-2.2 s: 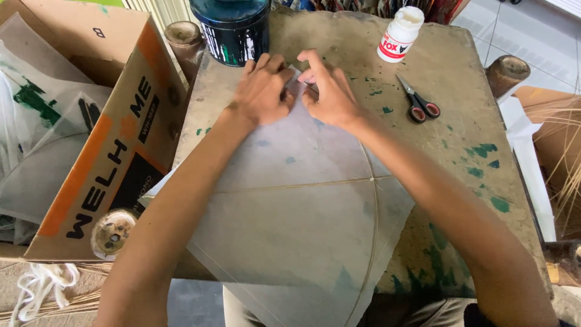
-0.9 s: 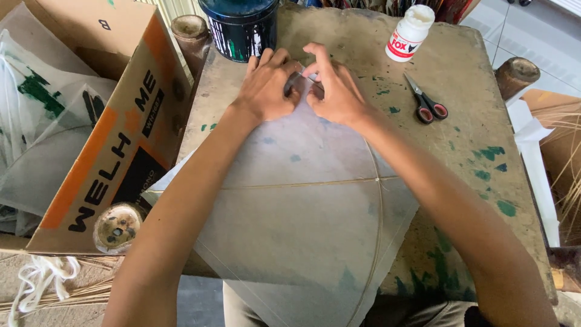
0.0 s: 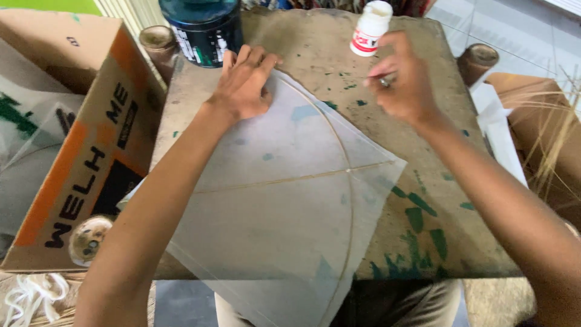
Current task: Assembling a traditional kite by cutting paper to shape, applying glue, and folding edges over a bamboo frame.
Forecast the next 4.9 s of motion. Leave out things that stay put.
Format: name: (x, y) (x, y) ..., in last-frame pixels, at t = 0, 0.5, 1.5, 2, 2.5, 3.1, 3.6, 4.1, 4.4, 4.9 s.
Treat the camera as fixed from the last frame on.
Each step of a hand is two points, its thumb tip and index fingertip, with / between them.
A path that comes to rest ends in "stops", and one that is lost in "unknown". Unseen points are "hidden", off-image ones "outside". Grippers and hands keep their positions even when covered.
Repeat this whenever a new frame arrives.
white paper kite with bamboo frame: (271, 191) (274, 189) (274, 189) (274, 189) (274, 189) (274, 189) (274, 189) (274, 189) (274, 189) (259, 190)
small white paper scrap: hidden hidden hidden hidden hidden hidden (554, 79) (477, 60) (351, 70) (262, 69)
left hand: (263, 93)/(279, 62) (452, 115)/(449, 105) (490, 121)/(488, 124) (486, 121)/(495, 122) (497, 114)/(503, 111) (505, 102)/(506, 115) (470, 107)/(480, 108) (454, 102)/(450, 76) (298, 59)/(307, 52) (251, 85)/(249, 49)
right hand: (368, 81)/(379, 49) (499, 109)/(532, 91) (514, 121)/(532, 100) (523, 122)/(535, 111) (529, 107)/(552, 102) (533, 93)/(556, 91) (536, 67)/(550, 70) (482, 58)/(493, 52) (357, 68)/(353, 70) (270, 67)/(262, 50)

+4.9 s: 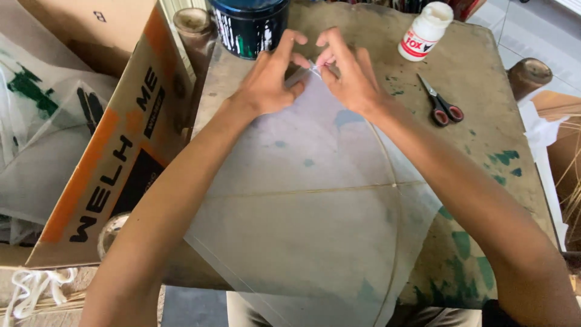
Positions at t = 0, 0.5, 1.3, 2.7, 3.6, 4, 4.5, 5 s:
white paper kite with bamboo frame: (304, 200) (302, 203) (301, 202) (309, 200) (358, 206) stops
small white paper scrap: (315, 67) (313, 68) (309, 69) (333, 64) (547, 130) (556, 158) hidden hidden
left hand: (300, 84)/(305, 44) (301, 89)/(305, 44) (300, 88)/(301, 43) (301, 90)/(307, 51) (544, 135)/(547, 130) (536, 147)/(532, 159) (525, 150)/(540, 156) (429, 161)/(430, 160)
right hand: (322, 66)/(320, 47) (320, 66)/(314, 46) (319, 70)/(312, 51) (339, 62)/(357, 44) (560, 123)/outside (562, 161)/outside (570, 158)/outside (494, 179)/(491, 151)

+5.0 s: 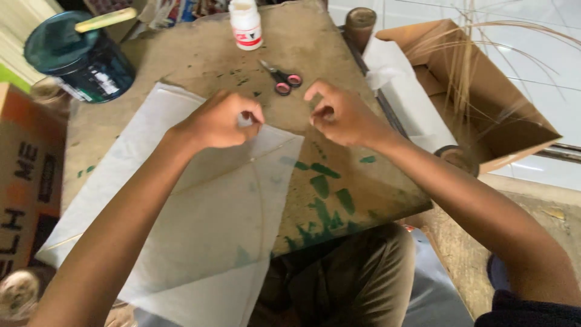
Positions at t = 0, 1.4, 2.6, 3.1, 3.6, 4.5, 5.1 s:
white paper kite with bamboo frame: (182, 200) (182, 200) (182, 200) (189, 186) (205, 155) (221, 129) (229, 129)
red and black scissors: (281, 78) (279, 76) (291, 17) stops
left hand: (258, 128)/(261, 127) (260, 88)/(266, 84) (267, 98)/(272, 99) (282, 117)/(291, 109) (282, 79)/(285, 67) (276, 50)/(269, 41) (238, 98)/(236, 96)
right hand: (314, 122)/(306, 100) (284, 83)/(287, 65) (292, 93)/(282, 77) (306, 128)/(296, 102) (294, 73)/(291, 43) (290, 85)/(306, 47) (294, 83)/(306, 44)

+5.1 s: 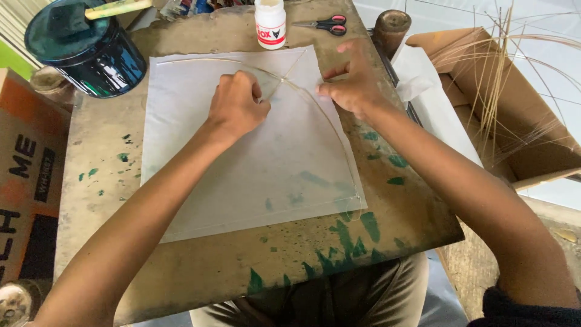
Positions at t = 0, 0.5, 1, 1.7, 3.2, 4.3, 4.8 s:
white Fox glue bottle: (271, 24) (271, 24) (271, 24) (271, 24) (270, 22) (261, 24) (258, 22)
left hand: (257, 105)/(255, 103) (259, 109)/(258, 104) (276, 97)/(273, 93) (295, 95)/(297, 95) (274, 40)/outside (272, 32)/(267, 3) (263, 48)/outside
right hand: (320, 93)/(336, 51) (317, 91)/(334, 48) (321, 89)/(337, 52) (314, 64)/(321, 33) (276, 59)/(280, 44) (260, 55)/(270, 49) (278, 66)/(272, 25)

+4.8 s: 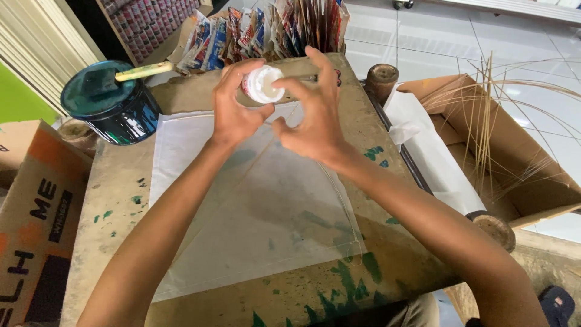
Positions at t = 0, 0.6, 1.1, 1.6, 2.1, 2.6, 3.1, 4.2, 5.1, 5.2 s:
white Fox glue bottle: (262, 84) (278, 89) (278, 90) (275, 88) (277, 86) (273, 82) (274, 81) (266, 87) stops
left hand: (266, 104)/(263, 64) (288, 107)/(279, 74) (287, 110)/(280, 75) (284, 105)/(273, 74) (286, 107)/(277, 72) (281, 100)/(270, 67) (281, 100)/(272, 68) (288, 117)/(294, 119) stops
right hand: (280, 120)/(275, 88) (303, 113)/(300, 77) (306, 121)/(293, 94) (306, 120)/(300, 88) (301, 120)/(290, 93) (301, 118)/(297, 84) (303, 123)/(293, 94) (324, 112)/(307, 99) (318, 110)/(305, 102) (318, 109)/(305, 102)

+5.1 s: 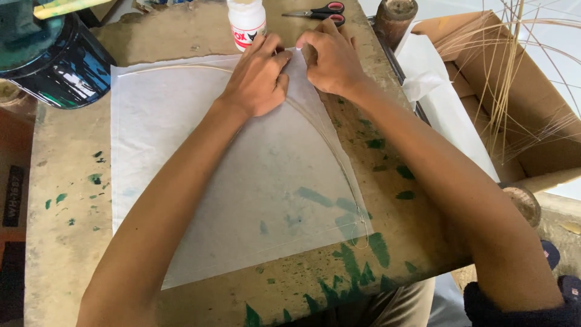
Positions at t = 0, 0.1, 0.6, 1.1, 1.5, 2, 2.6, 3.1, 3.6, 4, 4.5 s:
left hand: (281, 73)/(285, 66) (281, 72)/(283, 66) (280, 72)/(286, 62) (279, 73)/(285, 66) (280, 72)/(286, 67) (281, 72)/(285, 65) (283, 73)/(284, 67) (288, 73)/(286, 63) (287, 72)/(287, 62) (287, 73)/(286, 64) (282, 65)/(290, 42)
right hand: (315, 59)/(298, 47) (315, 57)/(298, 47) (319, 62)/(298, 50) (324, 67)/(298, 55) (326, 74)/(300, 61) (330, 84)/(305, 70) (338, 98)/(309, 85) (342, 106)/(313, 94) (344, 118)/(320, 107) (350, 129)/(324, 118) (339, 90)/(326, 69)

